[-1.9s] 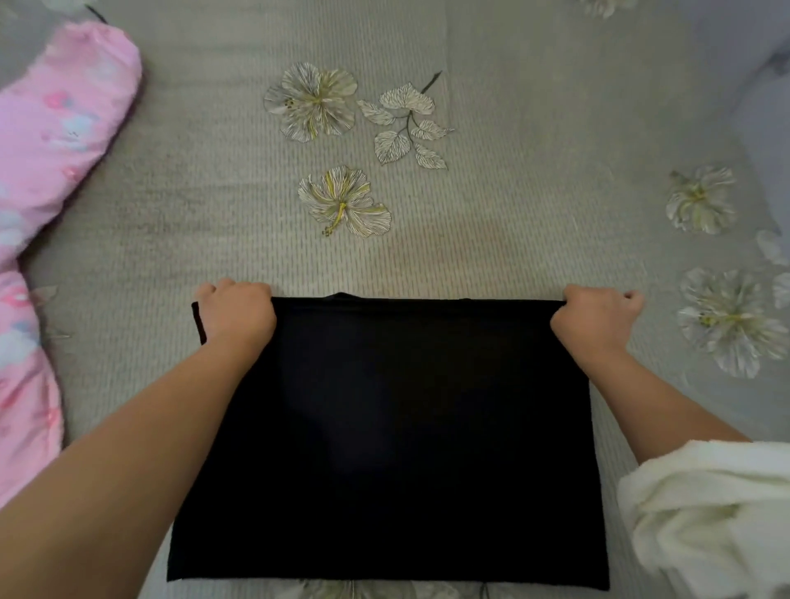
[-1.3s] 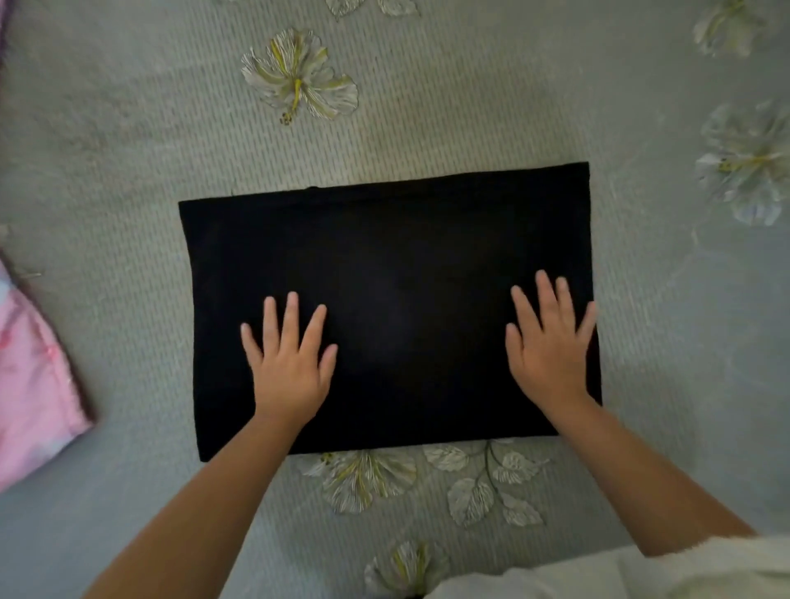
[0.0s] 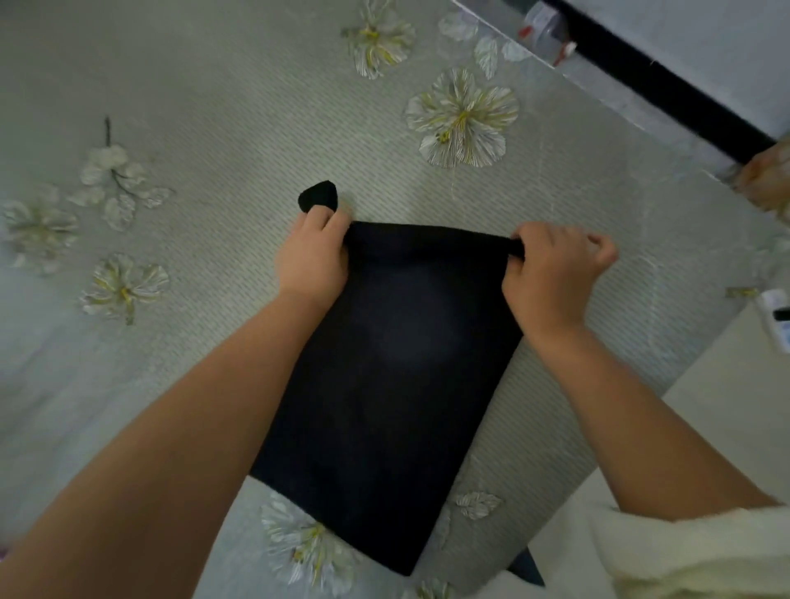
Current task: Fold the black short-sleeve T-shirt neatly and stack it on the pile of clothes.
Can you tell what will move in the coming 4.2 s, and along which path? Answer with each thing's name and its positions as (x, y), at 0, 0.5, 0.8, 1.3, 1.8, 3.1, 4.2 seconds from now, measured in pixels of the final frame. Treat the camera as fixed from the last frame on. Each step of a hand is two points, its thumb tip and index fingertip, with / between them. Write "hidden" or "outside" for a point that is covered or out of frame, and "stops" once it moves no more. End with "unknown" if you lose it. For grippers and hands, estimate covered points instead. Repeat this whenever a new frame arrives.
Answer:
black short-sleeve T-shirt: (389, 377) (352, 425) (355, 410) (356, 397) (725, 329) hidden outside
left hand: (331, 235)/(338, 218) (244, 471)/(253, 449) (255, 505)/(258, 472) (262, 457)/(286, 414) (617, 256)/(696, 155) unknown
right hand: (530, 255)/(519, 251) (397, 541)/(383, 536) (362, 573)/(384, 541) (414, 507)/(404, 476) outside unknown

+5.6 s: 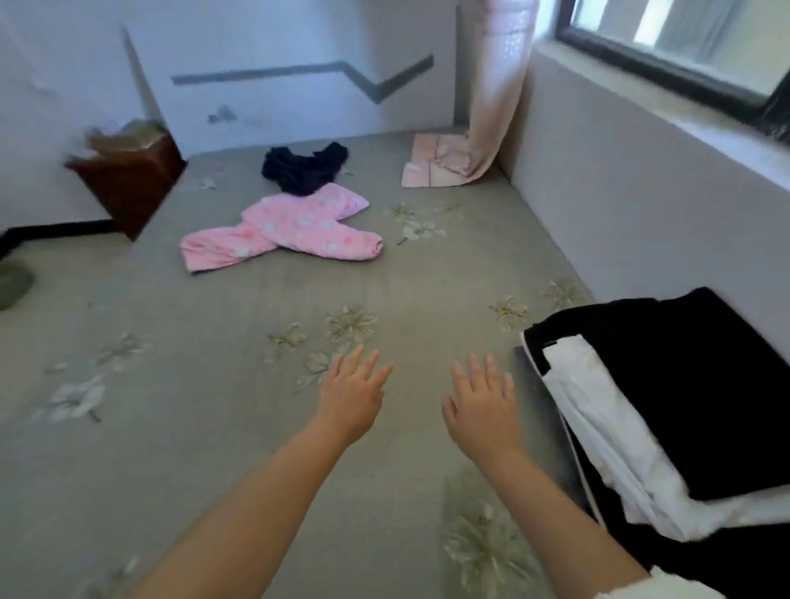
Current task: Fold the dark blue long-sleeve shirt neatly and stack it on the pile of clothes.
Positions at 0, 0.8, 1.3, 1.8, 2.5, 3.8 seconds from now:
left hand: (383, 384)/(392, 353) outside outside outside outside (208, 140)/(216, 143)
right hand: (446, 413)/(458, 373) outside outside outside outside (220, 146)/(231, 150)

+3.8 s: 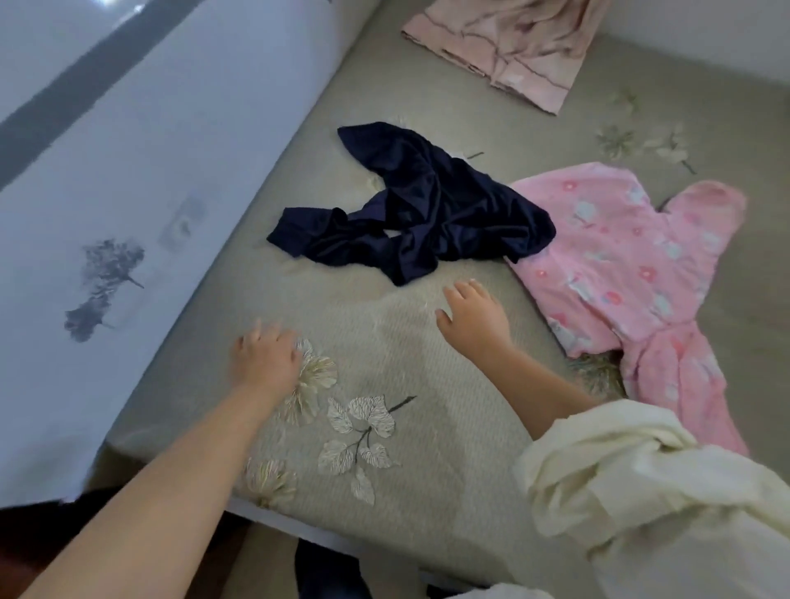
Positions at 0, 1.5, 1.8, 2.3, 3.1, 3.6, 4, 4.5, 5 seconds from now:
dark blue long-sleeve shirt: (432, 210) (504, 379) (523, 384) (511, 374) (540, 395) (554, 403) (542, 403) (662, 432) (606, 423)
left hand: (293, 343)/(287, 331) (463, 398)/(469, 397) (524, 325)/(537, 320) (462, 390)/(451, 365) (450, 403)/(448, 415) (518, 418)/(507, 397) (496, 375)/(490, 378) (720, 383)/(712, 380) (529, 410)/(524, 398)
right hand: (439, 306)/(448, 287) (653, 513)/(643, 509) (637, 473)/(634, 461) (652, 475)/(638, 466) (671, 405)/(667, 398) (607, 436)/(610, 386) (576, 367)/(564, 342) outside (656, 425)/(652, 420)

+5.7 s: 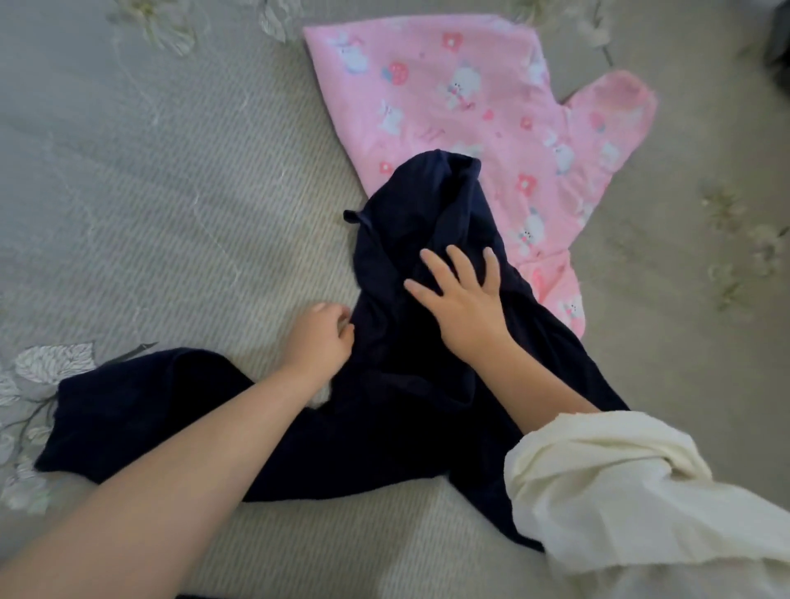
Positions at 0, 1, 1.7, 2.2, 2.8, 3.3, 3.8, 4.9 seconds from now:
dark blue long-sleeve shirt: (432, 377) (459, 363) (440, 352) (514, 322) hidden hidden hidden (186, 195)
left hand: (346, 318)/(346, 311) (388, 326)/(365, 296) (334, 292)/(319, 283) (307, 147)/(313, 154) unknown
right hand: (444, 308)/(416, 283) (410, 217)/(405, 216) (426, 195)/(425, 203) (636, 78)/(614, 91) unknown

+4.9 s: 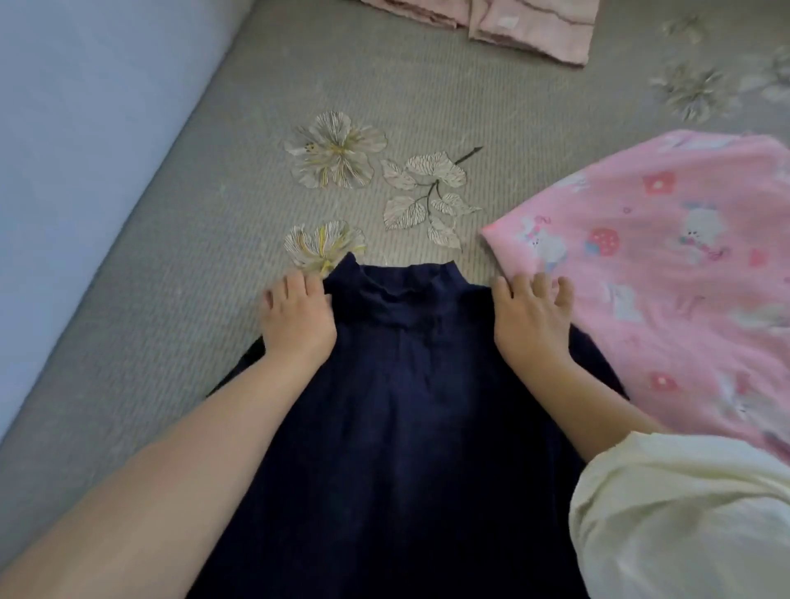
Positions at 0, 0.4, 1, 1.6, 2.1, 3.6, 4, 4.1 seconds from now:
dark blue long-sleeve shirt: (401, 469) (400, 475) outside outside outside outside (367, 578) (364, 566)
left hand: (319, 292)/(307, 280) (301, 268)/(292, 265) outside/(119, 567) outside outside (180, 351)/(172, 370) (178, 351)/(186, 342) (170, 359)/(191, 339)
right hand: (523, 302)/(512, 290) (542, 286)/(534, 272) (312, 581)/(304, 530) outside outside (527, 499)/(519, 500) (523, 402)/(528, 399) (515, 380)/(517, 372)

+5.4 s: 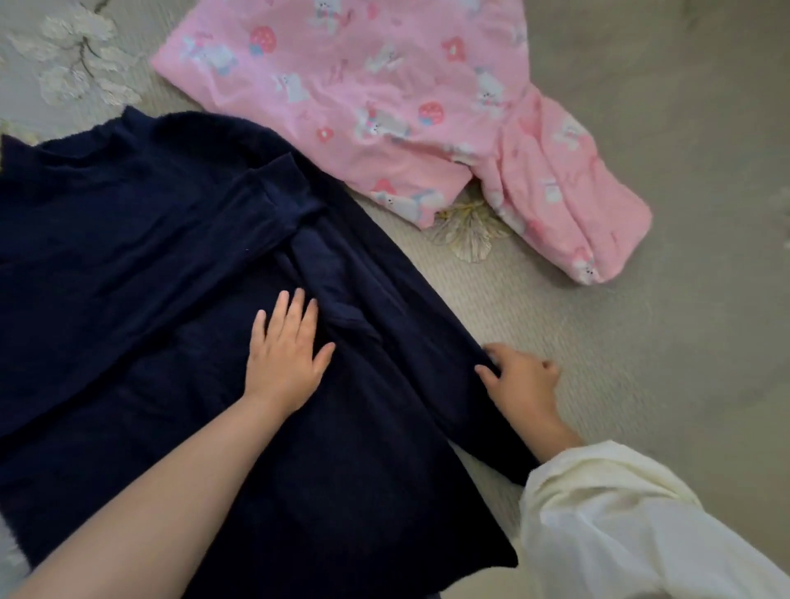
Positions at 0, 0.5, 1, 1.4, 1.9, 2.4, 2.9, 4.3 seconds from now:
dark blue long-sleeve shirt: (216, 383) (236, 341) (107, 419) (121, 381) (160, 346) (162, 352) (157, 325) (184, 355)
left hand: (331, 336)/(310, 290) (330, 295)/(315, 249) outside outside (44, 395)/(25, 363) outside/(7, 391) (40, 270)/(51, 283) outside
right hand: (478, 358)/(483, 348) (582, 224)/(561, 220) (17, 179)/outside (158, 242)/(159, 230) (284, 186)/(268, 177) (299, 153)/(291, 155) (275, 104)/(270, 117) (295, 266)/(273, 247)

